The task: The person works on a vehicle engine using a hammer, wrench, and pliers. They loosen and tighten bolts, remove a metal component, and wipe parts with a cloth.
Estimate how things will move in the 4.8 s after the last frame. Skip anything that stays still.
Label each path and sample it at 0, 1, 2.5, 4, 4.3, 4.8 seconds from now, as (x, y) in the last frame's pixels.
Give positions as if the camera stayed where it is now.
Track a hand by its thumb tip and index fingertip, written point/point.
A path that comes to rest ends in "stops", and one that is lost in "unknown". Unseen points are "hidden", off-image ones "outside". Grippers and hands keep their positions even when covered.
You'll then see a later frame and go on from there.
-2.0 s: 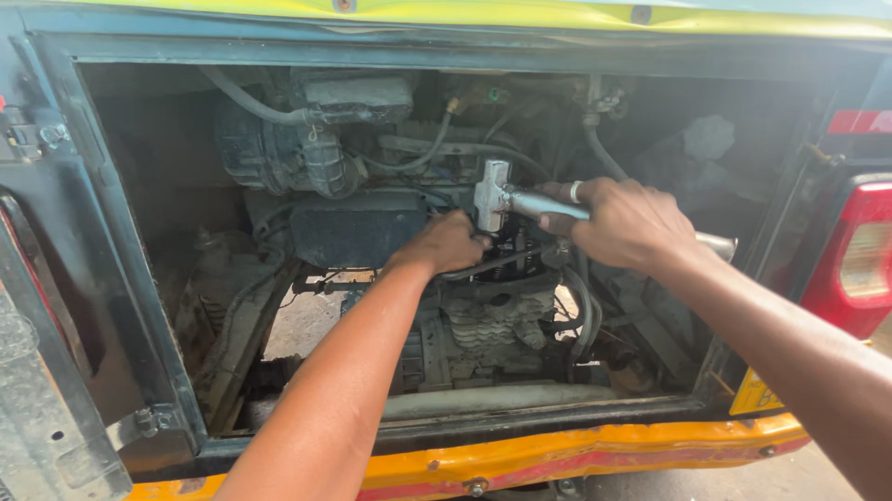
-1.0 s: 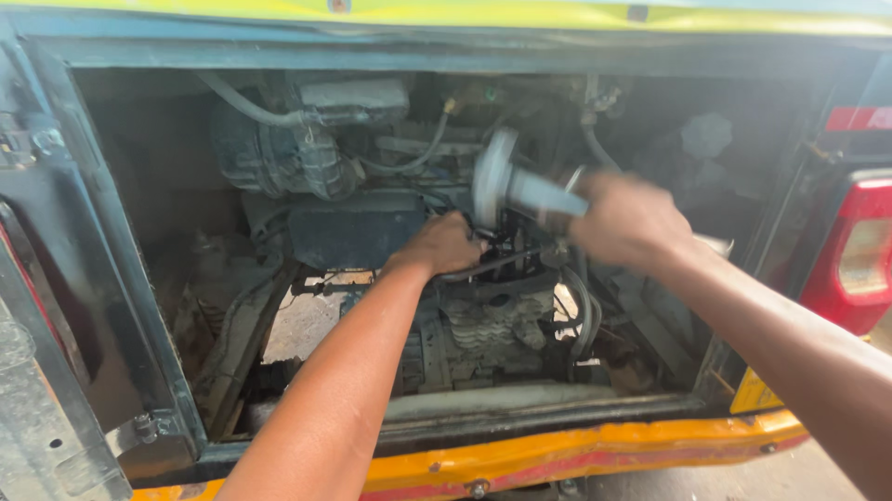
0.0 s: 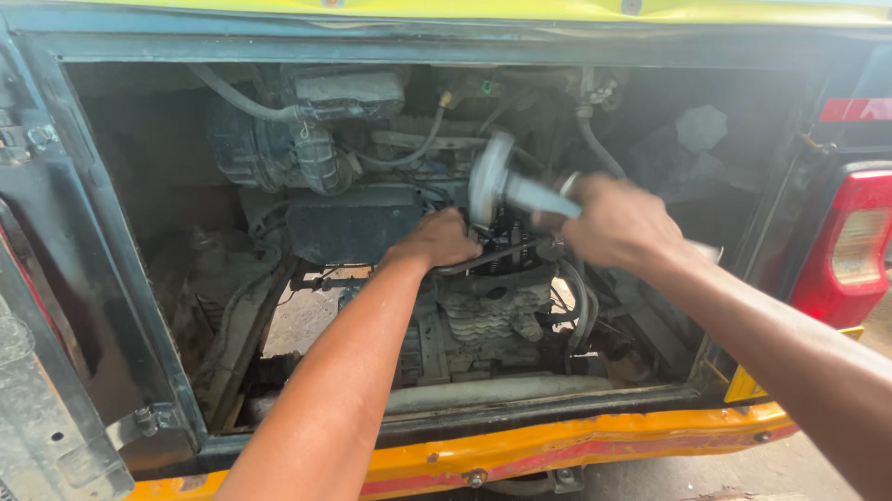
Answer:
steel hammer with tubular handle: (571, 209) (574, 180) (577, 184) (564, 208) (597, 225) (611, 139)
left hand: (475, 248)/(459, 227) (470, 248)/(461, 234) (481, 236)/(472, 252) (483, 247)/(475, 231) (482, 250)/(478, 217) (486, 242)/(487, 211)
right hand: (543, 217)/(552, 204) (533, 187)/(551, 158) (536, 193)/(550, 169) (534, 230)/(538, 195) (581, 210)/(585, 223) (648, 117)/(614, 150)

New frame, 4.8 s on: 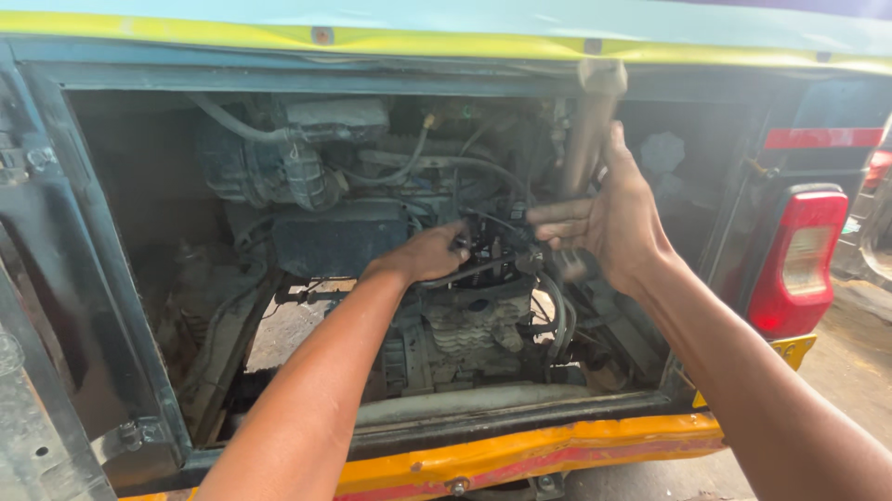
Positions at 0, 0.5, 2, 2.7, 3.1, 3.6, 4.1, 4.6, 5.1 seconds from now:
steel hammer with tubular handle: (584, 160) (557, 240) (561, 242) (544, 229) (578, 207) (531, 420) outside outside outside
L-shaped hex key: (464, 248) (459, 257) (449, 258) (451, 253) (446, 222) hidden hidden hidden hidden
left hand: (468, 255)/(470, 225) (465, 235)/(471, 241) (459, 221)/(448, 235) (463, 251)/(456, 231) (441, 220)/(437, 218) outside outside outside outside
right hand: (615, 142)/(587, 170) (552, 209)/(547, 233) (491, 255)/(530, 245) (498, 252)/(521, 233) (544, 194)/(572, 192) (508, 437)/(519, 413) outside outside outside

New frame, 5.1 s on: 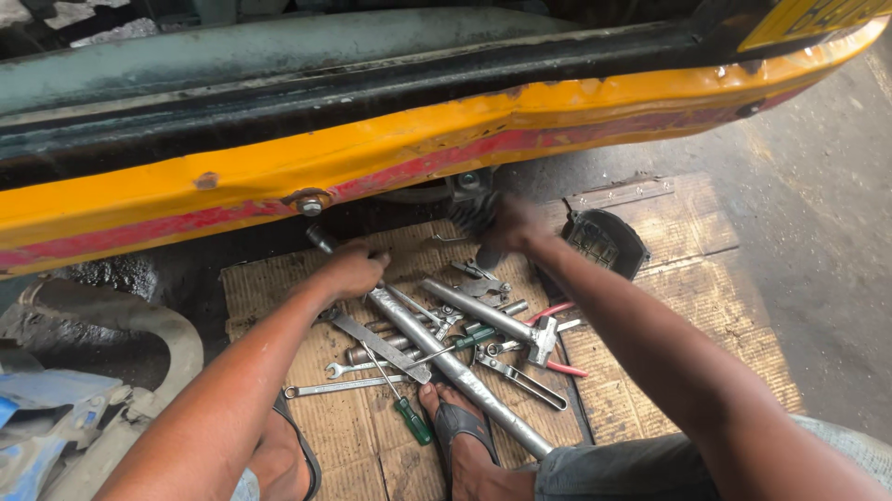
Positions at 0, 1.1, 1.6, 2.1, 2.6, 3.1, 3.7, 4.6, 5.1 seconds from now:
offset ring wrench: (457, 238) (468, 248) (482, 208) hidden outside outside outside hidden hidden
black and white striped cloth: (481, 223) (419, 304) (424, 317) hidden hidden hidden hidden hidden hidden
left hand: (388, 256)/(372, 254) (402, 257)/(395, 254) (482, 221)/(468, 218) unknown
right hand: (470, 239)/(485, 225) (475, 250)/(468, 235) (446, 259)/(453, 242) unknown

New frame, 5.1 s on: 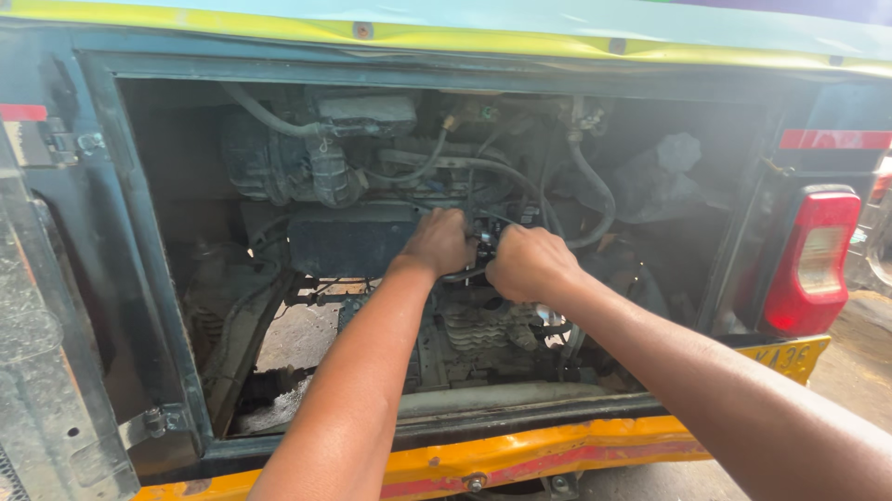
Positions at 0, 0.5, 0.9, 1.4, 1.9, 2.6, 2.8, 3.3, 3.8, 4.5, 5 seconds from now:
L-shaped hex key: (470, 246) (468, 243) (466, 250) (463, 254) (464, 256) (466, 254) (465, 253) (464, 254) (460, 200) outside outside
offset ring wrench: (513, 267) (502, 260) (509, 258) (517, 246) (517, 241) (521, 231) (518, 227) (509, 226) (538, 209) (597, 495) outside
left hand: (469, 243)/(466, 238) (466, 242)/(474, 230) (478, 224)/(476, 241) (478, 234)/(472, 233) (474, 232)/(463, 236) (476, 229)/(463, 243) (475, 228)/(462, 247) (476, 228)/(458, 236) (464, 195)/(455, 202) outside outside
right hand: (502, 271)/(517, 281) (496, 263)/(499, 263) (506, 270)/(504, 265) (536, 270)/(536, 261) (520, 252)/(529, 252) (512, 233)/(532, 237) (511, 232)/(531, 235) (504, 230)/(510, 219) (529, 211)/(539, 206) outside outside

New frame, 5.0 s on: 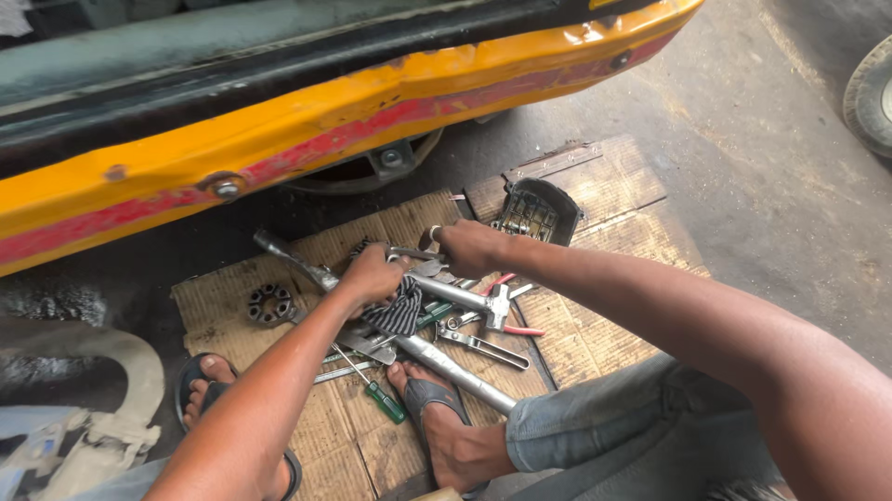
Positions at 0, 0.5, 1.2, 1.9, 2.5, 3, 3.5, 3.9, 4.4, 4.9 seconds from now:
steel hammer with tubular handle: (457, 295) (446, 287) (437, 324) hidden hidden hidden hidden hidden hidden hidden
red-handled pliers: (505, 313) (505, 313) (486, 278) outside outside hidden hidden hidden outside hidden
left hand: (407, 258)/(392, 256) (391, 280)/(386, 280) (418, 272)/(406, 253) unknown
right hand: (456, 259)/(438, 243) (493, 279)/(496, 273) (501, 279)/(534, 278) outside outside unknown

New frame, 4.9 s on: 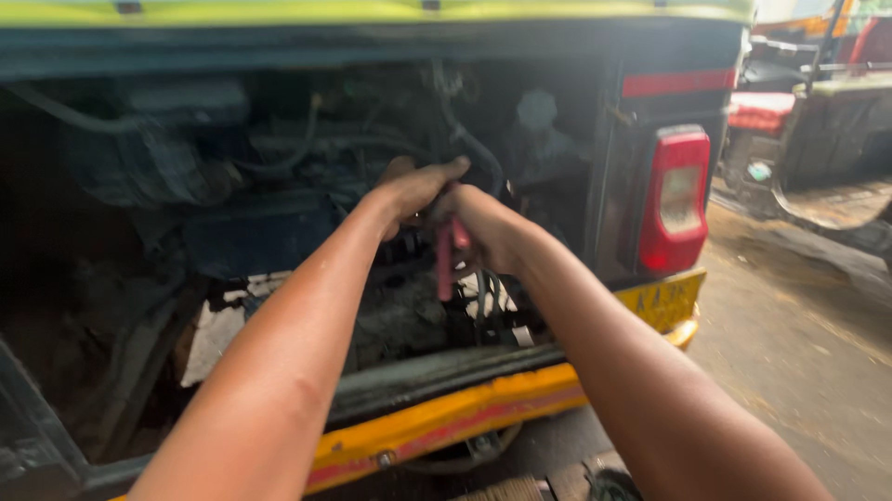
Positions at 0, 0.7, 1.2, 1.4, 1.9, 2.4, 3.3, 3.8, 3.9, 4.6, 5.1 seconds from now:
red-handled pliers: (449, 239) (370, 221) (365, 223) (365, 226) (365, 228) (378, 211) (367, 222) (449, 358) (462, 381) outside outside
grey rubber hose: (491, 167) (487, 184) (499, 190) (488, 192) (473, 189) (489, 203) (518, 227) (513, 203) (513, 203) hidden hidden
left hand: (458, 168)/(444, 195) (374, 177)/(374, 202) (369, 186)/(366, 211) (370, 185)/(360, 212) (371, 188)/(355, 202) (381, 186)/(347, 185) (386, 191)/(380, 197) (468, 328)/(434, 319) (479, 367)/(436, 342) outside outside
right hand: (436, 214)/(439, 228) (449, 133)/(468, 136) (453, 117)/(461, 144) (441, 116)/(453, 129) (435, 123)/(453, 136) (440, 210)/(455, 200) (538, 233)/(505, 252) (469, 302)/(435, 325) (474, 321)/(443, 345) outside outside

